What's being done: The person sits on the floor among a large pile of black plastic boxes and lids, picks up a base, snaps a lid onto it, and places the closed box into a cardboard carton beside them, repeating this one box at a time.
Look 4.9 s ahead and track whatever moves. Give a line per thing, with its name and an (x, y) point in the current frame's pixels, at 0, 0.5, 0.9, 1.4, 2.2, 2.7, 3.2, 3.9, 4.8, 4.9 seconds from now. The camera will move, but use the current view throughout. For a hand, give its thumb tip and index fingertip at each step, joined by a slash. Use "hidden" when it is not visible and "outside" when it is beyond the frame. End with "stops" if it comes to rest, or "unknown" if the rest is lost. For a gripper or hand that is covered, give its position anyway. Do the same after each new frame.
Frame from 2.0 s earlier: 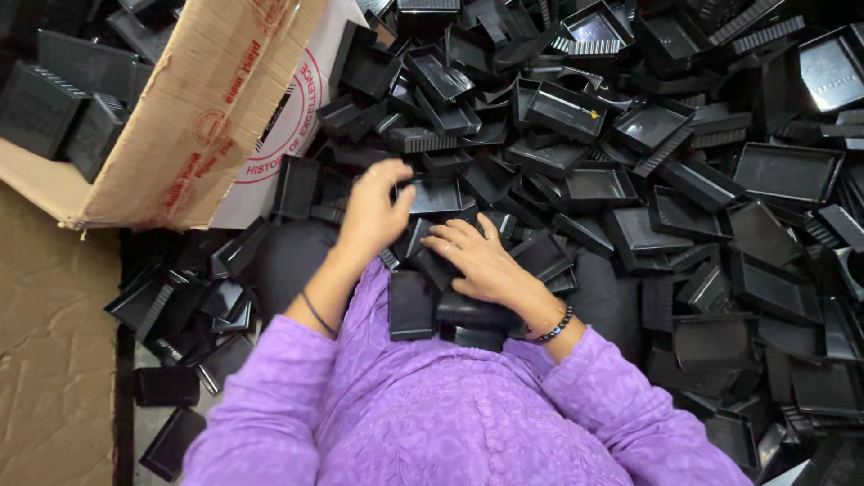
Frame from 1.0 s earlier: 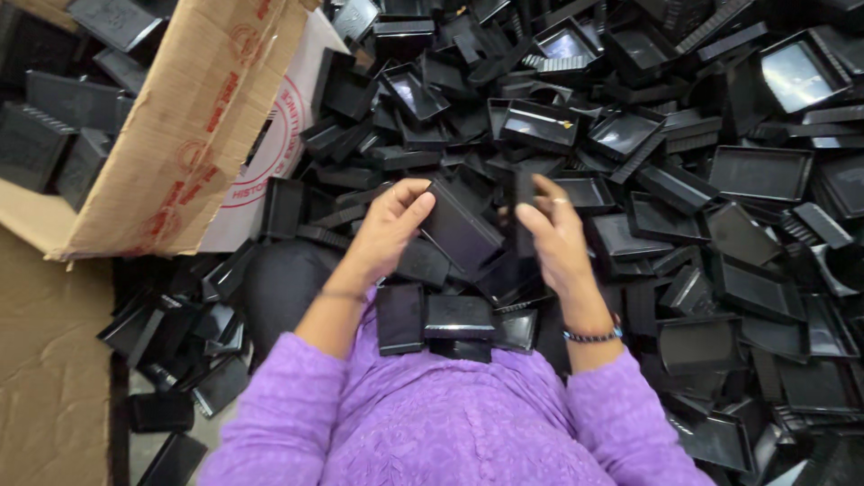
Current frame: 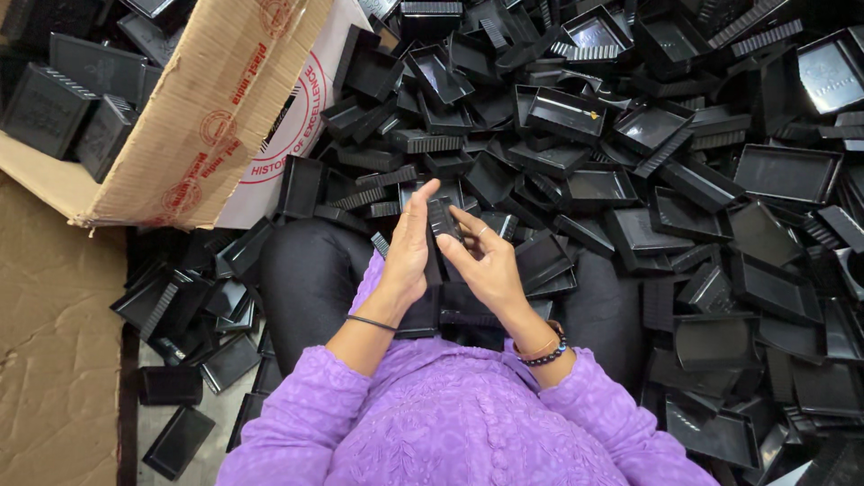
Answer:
black plastic box base: (433, 240) (437, 240) (415, 231) hidden hidden hidden hidden hidden hidden hidden
black ribbed plastic lid: (444, 232) (443, 240) (417, 225) hidden hidden hidden hidden hidden hidden hidden
black plastic box base: hidden hidden hidden (420, 144) (411, 254) (435, 245) (422, 219) hidden (94, 43) (94, 43)
black ribbed plastic lid: hidden hidden hidden hidden (472, 149) (459, 190) (427, 216) hidden (93, 36) (93, 36)
black plastic box base: hidden hidden hidden hidden hidden hidden hidden (480, 176) (393, 227) (400, 219)
black ribbed plastic lid: hidden hidden hidden hidden hidden hidden hidden hidden (484, 151) (465, 165)
left hand: (416, 197)/(438, 182) (400, 189)/(433, 197) (422, 226)/(391, 219) (394, 149)/(390, 167) (407, 208)/(411, 210) (424, 193)/(441, 178) (439, 215)/(419, 177) (169, 8)/outside (359, 196)/(399, 182) (379, 204)/(410, 185)
right hand: (445, 240)/(453, 208) (432, 267)/(450, 221) (439, 256)/(440, 232) (438, 185)/(441, 164) (485, 170)/(487, 156) (453, 238)/(479, 191) (426, 275)/(447, 227) (474, 190)/(483, 183) (494, 165)/(499, 152) (494, 186)/(503, 173)

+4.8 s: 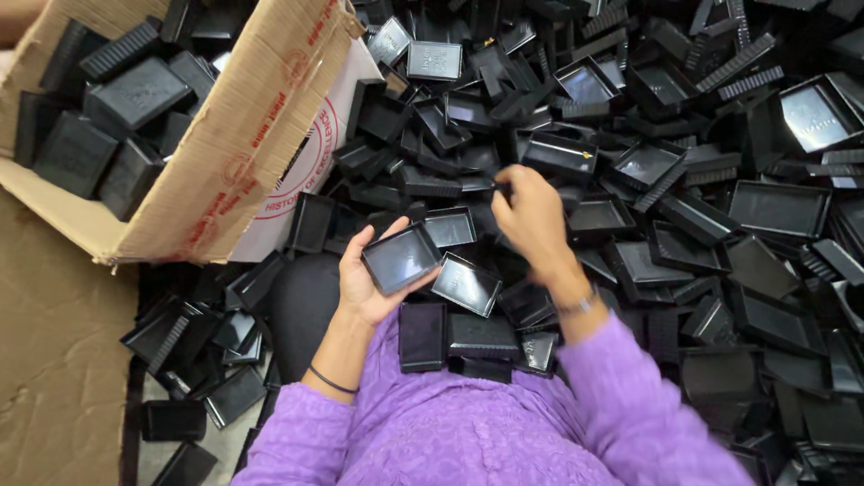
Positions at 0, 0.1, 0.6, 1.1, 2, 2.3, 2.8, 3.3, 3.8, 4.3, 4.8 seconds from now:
black plastic box base: (401, 259) (407, 251) (433, 262) (445, 262) (434, 272) (424, 252) (175, 83) stops
black ribbed plastic lid: (489, 186) (470, 200) (454, 255) (453, 260) (439, 268) (426, 245) (177, 78) stops
black plastic box base: hidden hidden hidden hidden hidden hidden (445, 189) (413, 247) (439, 260) (436, 252) (412, 273)
black ribbed plastic lid: hidden hidden hidden hidden hidden hidden (520, 112) (516, 111) (465, 224) (445, 249) (415, 269)
left hand: (367, 229)/(405, 215) (386, 236)/(415, 217) (418, 266)/(436, 227) (399, 230)/(432, 211) (420, 244)/(429, 249) (414, 235)/(408, 241) (453, 230)/(399, 178) (396, 227)/(402, 198) (455, 217)/(451, 227) (396, 203)/(441, 203) (416, 256)/(412, 213)
right hand: (497, 198)/(501, 186) (498, 218)/(506, 206) (445, 289)/(465, 249) (440, 286)/(458, 247) (452, 285)/(458, 251) (429, 265)/(436, 237) (460, 216)/(461, 212) (533, 119)/(526, 112) (456, 239)/(481, 201) (434, 281)/(447, 237) (445, 282)/(436, 265)

